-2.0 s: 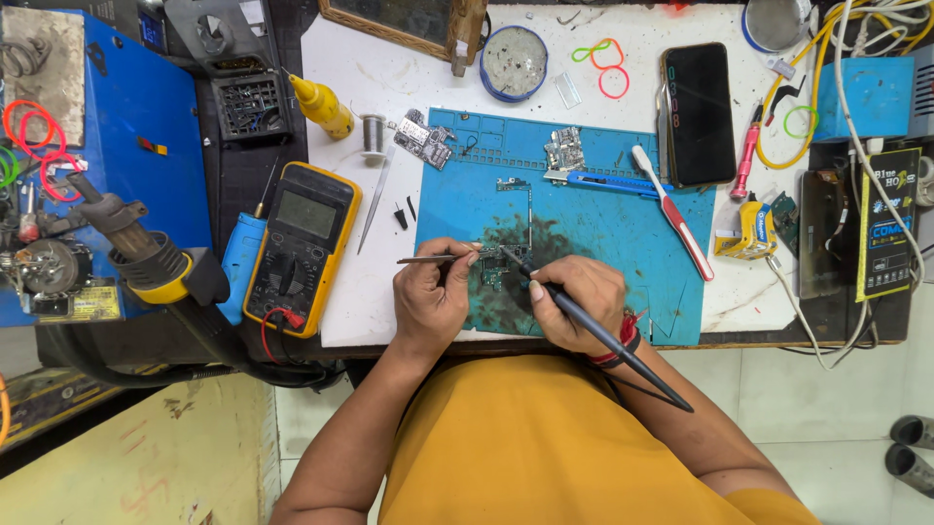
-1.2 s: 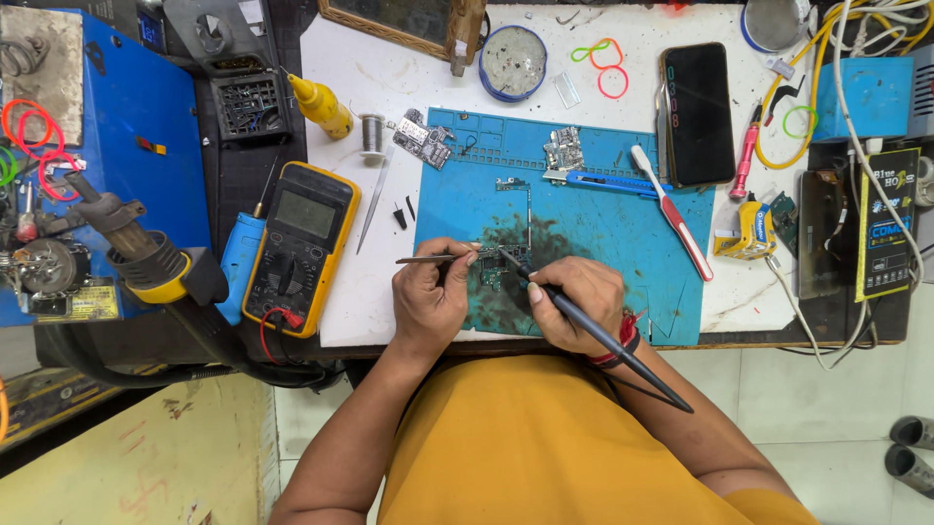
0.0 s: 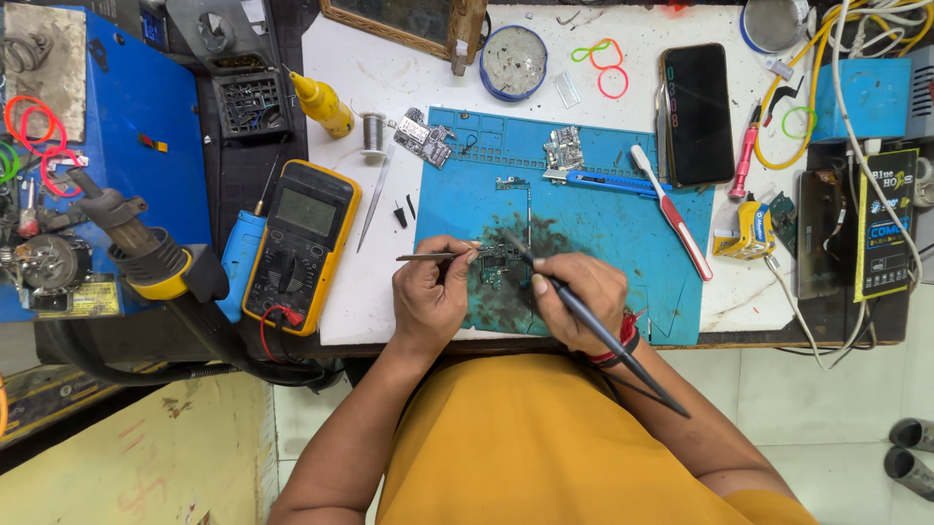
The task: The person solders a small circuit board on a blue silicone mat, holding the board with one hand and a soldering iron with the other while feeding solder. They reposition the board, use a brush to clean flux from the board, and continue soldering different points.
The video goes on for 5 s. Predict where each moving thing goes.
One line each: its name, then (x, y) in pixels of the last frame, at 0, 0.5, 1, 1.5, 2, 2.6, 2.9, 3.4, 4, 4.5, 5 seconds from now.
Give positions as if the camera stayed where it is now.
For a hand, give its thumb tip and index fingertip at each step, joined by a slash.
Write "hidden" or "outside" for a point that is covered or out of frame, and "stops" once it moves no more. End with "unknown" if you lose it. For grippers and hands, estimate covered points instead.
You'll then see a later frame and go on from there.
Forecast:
black soldering iron: (581, 311) (529, 271) (569, 270) (585, 294) stops
dark metal tweezers: (436, 255) (424, 257) (434, 256) (436, 256) (435, 259) (435, 258) (435, 257) (434, 257) (432, 300) (429, 245) (429, 244)
left hand: (470, 252)/(464, 247) (458, 251)/(447, 245) (465, 250)/(458, 245) (468, 251)/(462, 244) (468, 251)/(462, 245) (468, 251)/(462, 246) (469, 250)/(463, 245) (467, 253)/(461, 246) (460, 288)/(448, 278) (465, 240)/(459, 236) (464, 237)/(458, 236)
right hand: (535, 273)/(539, 261) (501, 271)/(508, 235) (533, 249)/(551, 227) (535, 258)/(540, 260) stops

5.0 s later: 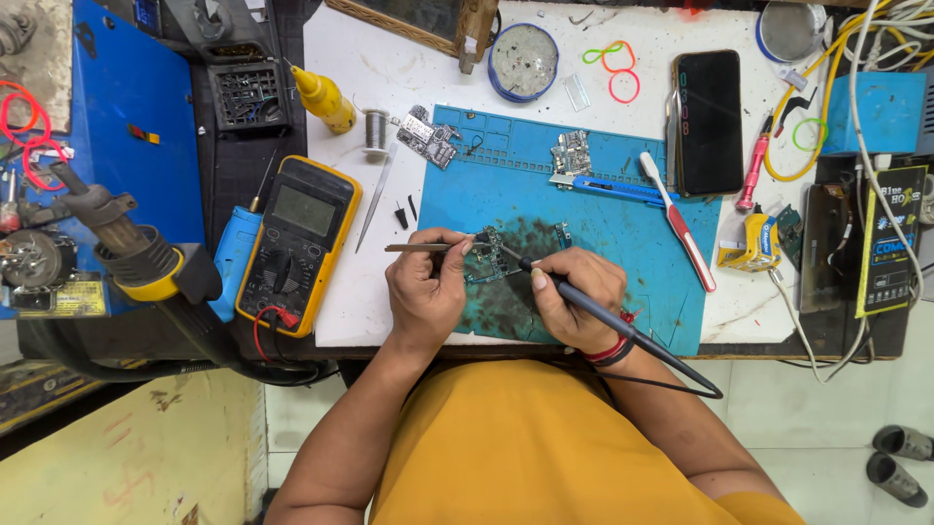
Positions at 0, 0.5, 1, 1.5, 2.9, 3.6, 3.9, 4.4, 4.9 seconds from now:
black soldering iron: (587, 303) (586, 302) (586, 303) (586, 303) (532, 299) (581, 305) stops
right hand: (537, 267)/(542, 268) (537, 267)/(543, 270) (536, 268)/(542, 271) (535, 268)/(541, 269) (512, 285)/(514, 261) (544, 272)/(547, 273) (538, 272)/(541, 271) stops

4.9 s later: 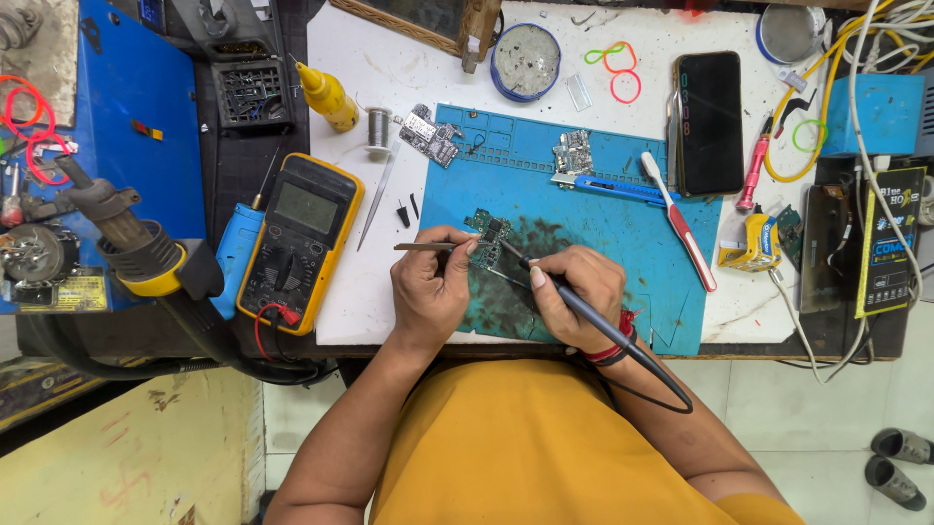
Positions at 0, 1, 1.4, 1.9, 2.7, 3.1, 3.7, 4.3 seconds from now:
black soldering iron: (578, 305) (579, 305) (579, 306) (579, 307) (541, 284) (585, 311) stops
right hand: (537, 269)/(540, 268) (539, 270)/(542, 269) (540, 271)/(543, 269) (540, 272)/(543, 270) (518, 265)/(522, 231) (539, 275)/(541, 267) (527, 277)/(530, 269) (529, 276)/(532, 270)

